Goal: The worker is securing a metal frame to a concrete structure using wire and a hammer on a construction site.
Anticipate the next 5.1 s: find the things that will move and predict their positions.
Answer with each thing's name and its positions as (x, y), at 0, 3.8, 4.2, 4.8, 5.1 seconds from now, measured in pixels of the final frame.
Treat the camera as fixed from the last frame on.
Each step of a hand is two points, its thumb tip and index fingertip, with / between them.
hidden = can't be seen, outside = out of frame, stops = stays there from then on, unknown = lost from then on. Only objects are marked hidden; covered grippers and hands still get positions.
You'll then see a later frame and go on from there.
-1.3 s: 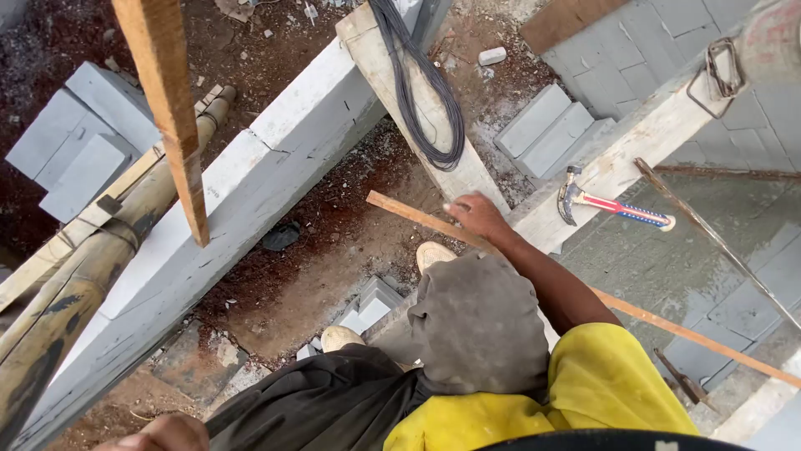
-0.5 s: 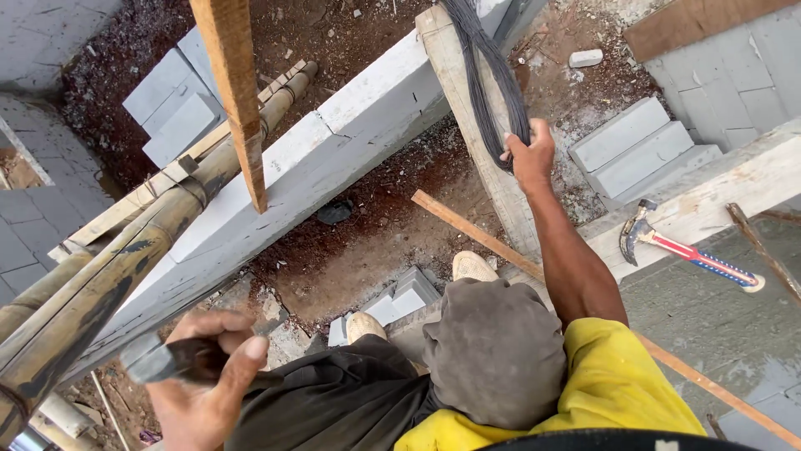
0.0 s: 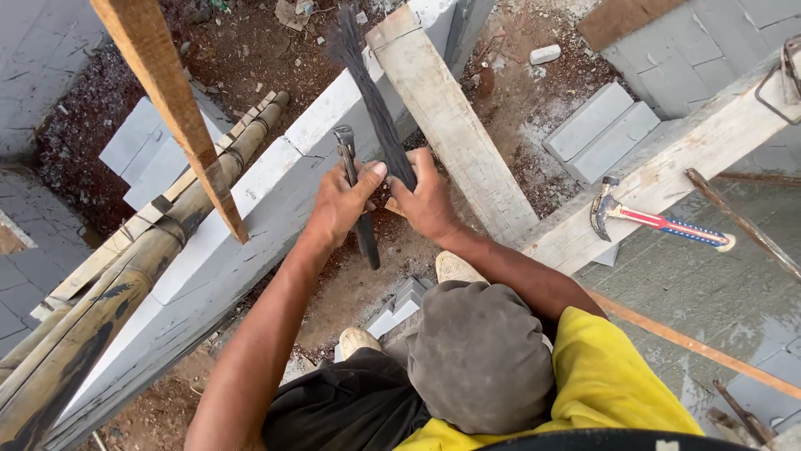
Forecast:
bundle of dark tie wire: (373, 100) (237, 319) outside outside outside
claw hammer with stars-and-stripes handle: (651, 220) hidden (670, 362) hidden hidden
dark metal pincers: (357, 194) (226, 421) outside hidden hidden
long pointed wooden strip: (613, 308) hidden (376, 234) hidden hidden
left hand: (383, 176)/(369, 178) (254, 392)/(252, 368) outside unknown

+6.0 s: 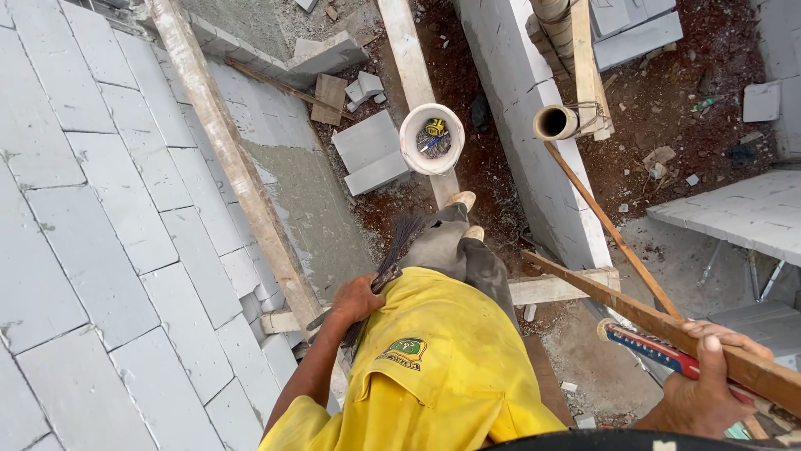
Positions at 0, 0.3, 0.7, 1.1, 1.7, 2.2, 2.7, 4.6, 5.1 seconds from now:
bundle of dark tie wire: (393, 254) (364, 294) (363, 310) (367, 290) (348, 262) (341, 258) (318, 214) outside outside
claw hammer with stars-and-stripes handle: (688, 366) (695, 353) (666, 291) (640, 198) (592, 47) outside outside hidden hidden
dark metal pincers: (338, 309) hidden hidden hidden (343, 268) (339, 267) hidden hidden outside
long pointed wooden strip: (682, 336) (665, 305) (630, 247) (594, 164) (525, 11) outside outside hidden hidden
left hand: (380, 300)/(377, 282) (364, 313)/(360, 305) (364, 323)/(363, 318) (369, 300)/(370, 298) (350, 270)/(350, 270) (349, 265)/(352, 268) (324, 221)/(326, 227) outside outside
right hand: (707, 341)/(714, 350) (707, 329)/(713, 337) (695, 272)/(695, 279) (668, 171)/(668, 176) outside/(620, 12) outside outside unknown

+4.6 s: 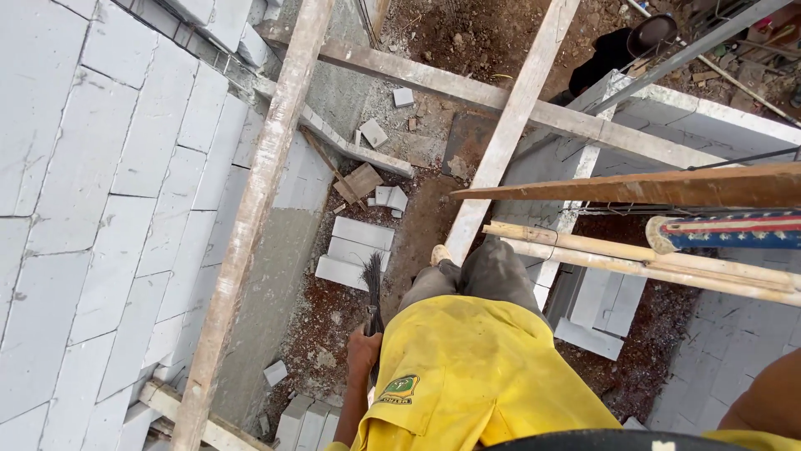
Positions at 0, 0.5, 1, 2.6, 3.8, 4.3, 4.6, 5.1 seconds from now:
bundle of dark tie wire: (373, 303) (383, 296) (424, 198) (469, 196) hidden hidden hidden (352, 81)
claw hammer with stars-and-stripes handle: hidden hidden outside (482, 65) (495, 112) (457, 45) (432, 68) (441, 65)
dark metal pincers: hidden (386, 323) (421, 239) hidden hidden hidden hidden (368, 160)
long pointed wooden strip: hidden hidden outside (489, 43) (447, 89) stops
left hand: (380, 333)/(374, 332) (398, 328)/(389, 327) (434, 240)/(430, 246) (507, 240)/(486, 246) unknown

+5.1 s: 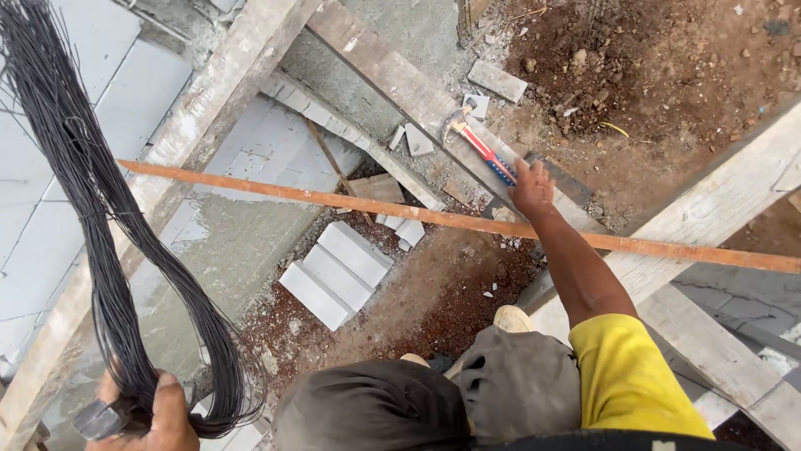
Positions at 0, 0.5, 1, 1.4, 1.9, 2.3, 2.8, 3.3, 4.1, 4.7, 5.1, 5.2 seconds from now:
bundle of dark tie wire: (106, 219) (414, 131) (607, 147) outside (789, 144) (787, 143) outside (794, 149) stops
dark metal pincers: (110, 420) (349, 219) (450, 213) (280, 228) (292, 247) (295, 248) (301, 248) (415, 228) (627, 286) (618, 281) stops
left hand: (171, 384)/(144, 365) (391, 224)/(389, 185) (484, 205)/(466, 199) (297, 199)/(288, 189) (317, 233)/(299, 218) (322, 238)/(307, 225) (324, 232)/(313, 220) (425, 211)/(428, 208) (427, 222)/(427, 206) (378, 217)/(381, 200) (307, 361)/(304, 308) (305, 414)/(298, 351)
right hand: (510, 192)/(517, 160) (473, 250)/(430, 194) (597, 208)/(595, 220) outside/(800, 182) (775, 188)/(784, 199) (766, 200)/(781, 208) (779, 201)/(799, 209) (598, 220)/(612, 190) (614, 279)/(632, 292) (606, 292)/(635, 301) (599, 369)/(611, 363) (621, 408)/(621, 410)

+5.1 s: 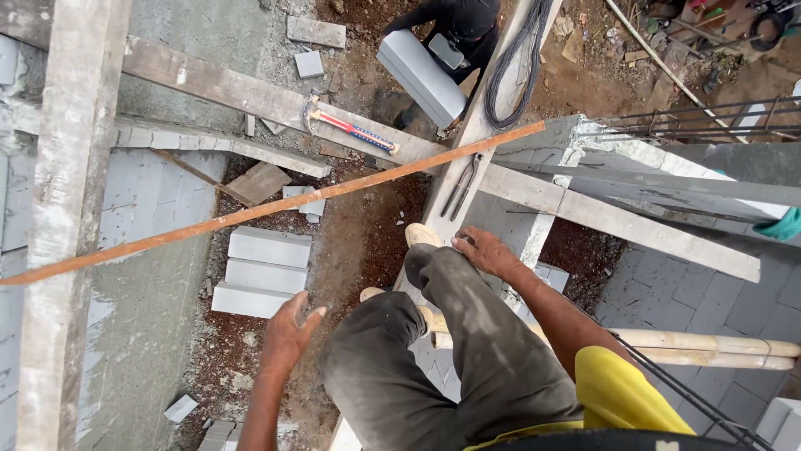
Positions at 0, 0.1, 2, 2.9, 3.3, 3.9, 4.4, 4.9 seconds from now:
left hand: (325, 312)/(303, 292) (338, 335)/(313, 315) unknown
right hand: (454, 242)/(462, 236) (464, 253)/(470, 254) unknown

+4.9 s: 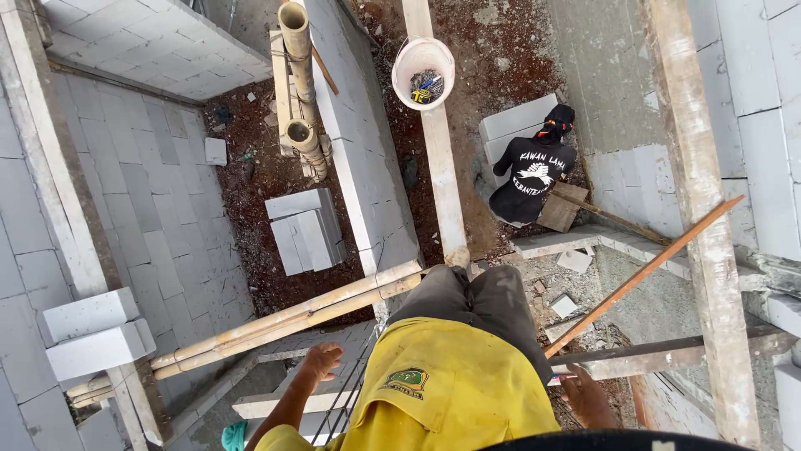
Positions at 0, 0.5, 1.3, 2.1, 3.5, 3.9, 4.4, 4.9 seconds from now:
left hand: (344, 349)/(343, 346) (358, 323)/(356, 322) (332, 231)/(323, 239) (288, 111)/(266, 137) outside outside outside outside
right hand: (562, 378)/(567, 365) (559, 344)/(563, 338) (545, 212)/(548, 205) (541, 105)/(543, 102) outside outside outside outside

